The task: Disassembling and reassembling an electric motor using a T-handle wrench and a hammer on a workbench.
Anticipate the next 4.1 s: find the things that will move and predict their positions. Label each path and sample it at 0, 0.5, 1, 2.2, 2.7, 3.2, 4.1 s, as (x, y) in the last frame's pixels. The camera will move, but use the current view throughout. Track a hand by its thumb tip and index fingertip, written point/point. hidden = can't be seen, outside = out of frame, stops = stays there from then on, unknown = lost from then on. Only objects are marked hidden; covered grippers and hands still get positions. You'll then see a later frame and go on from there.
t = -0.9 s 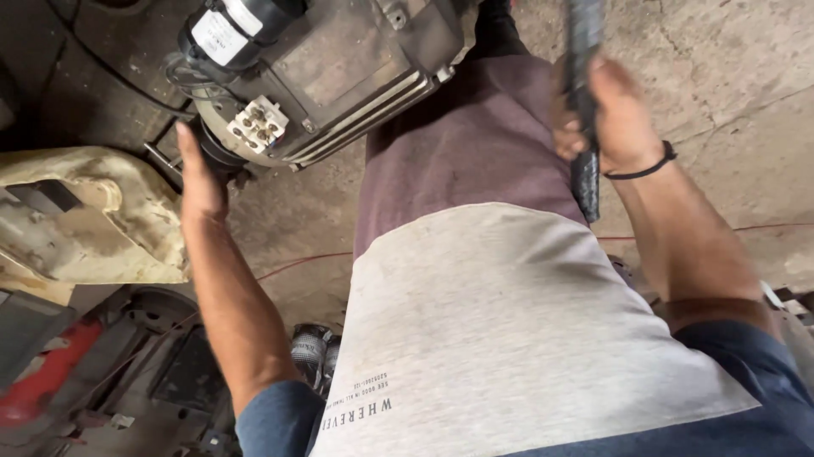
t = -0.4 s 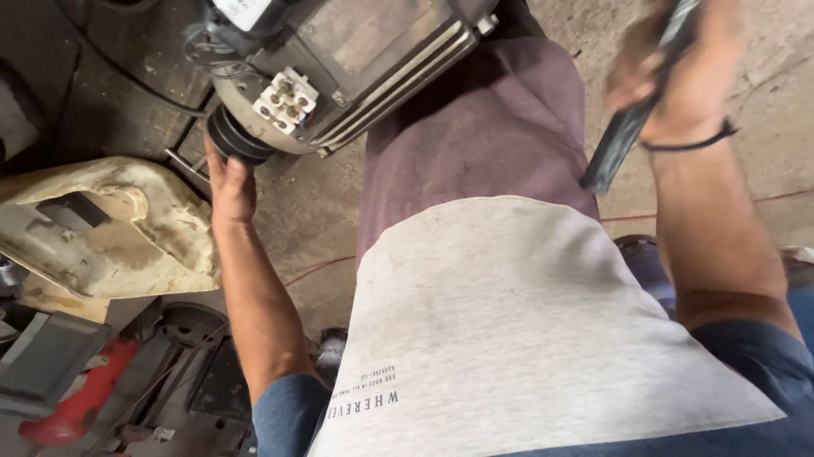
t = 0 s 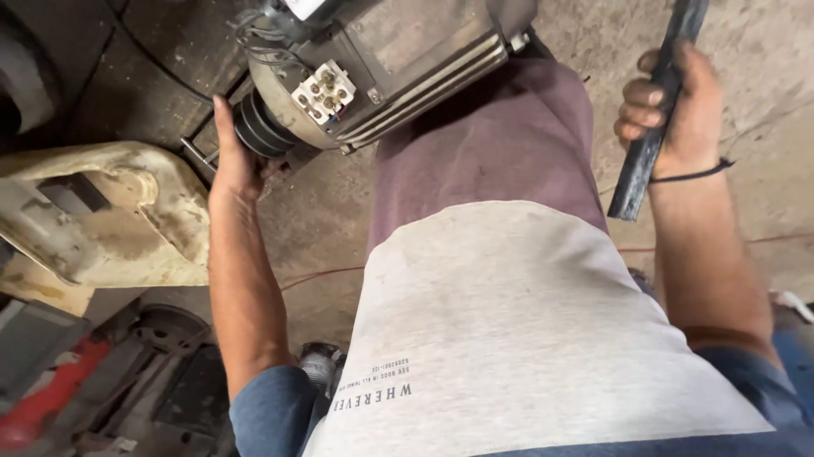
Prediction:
grey electric motor with pulley: (382, 48) (380, 56) (381, 62) (395, 41) (400, 36) (408, 21) (423, 12)
hammer with dark metal handle: (670, 63) (701, 28) outside (579, 46) outside outside outside
left hand: (216, 101)/(273, 122) (226, 103)/(240, 107) (240, 129)/(246, 105) (252, 149)/(240, 111) (237, 150)/(250, 109) (263, 140)/(271, 145) (249, 101)/(278, 79)
right hand: (679, 38)/(649, 64) (684, 26)/(655, 53) outside/(671, 20) (627, 67)/(660, 19) outside outside outside

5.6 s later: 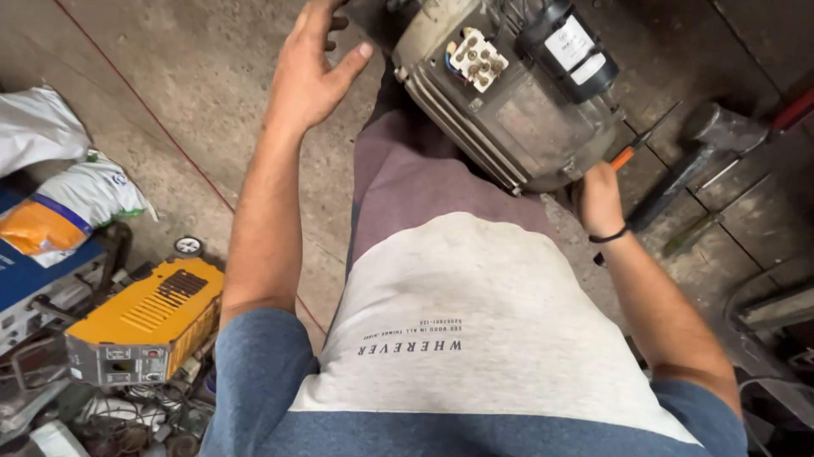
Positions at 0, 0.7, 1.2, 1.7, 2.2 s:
grey electric motor with pulley: (509, 91) (508, 94) (513, 90) (477, 110) (477, 87)
left hand: (369, 50)/outside (370, 29)/outside (367, 2)/outside outside (357, 7)/outside
right hand: (578, 162)/(580, 177) (587, 171)/(595, 192) (580, 188)/(579, 195) (484, 222)/(509, 222) (434, 126)/(525, 94)

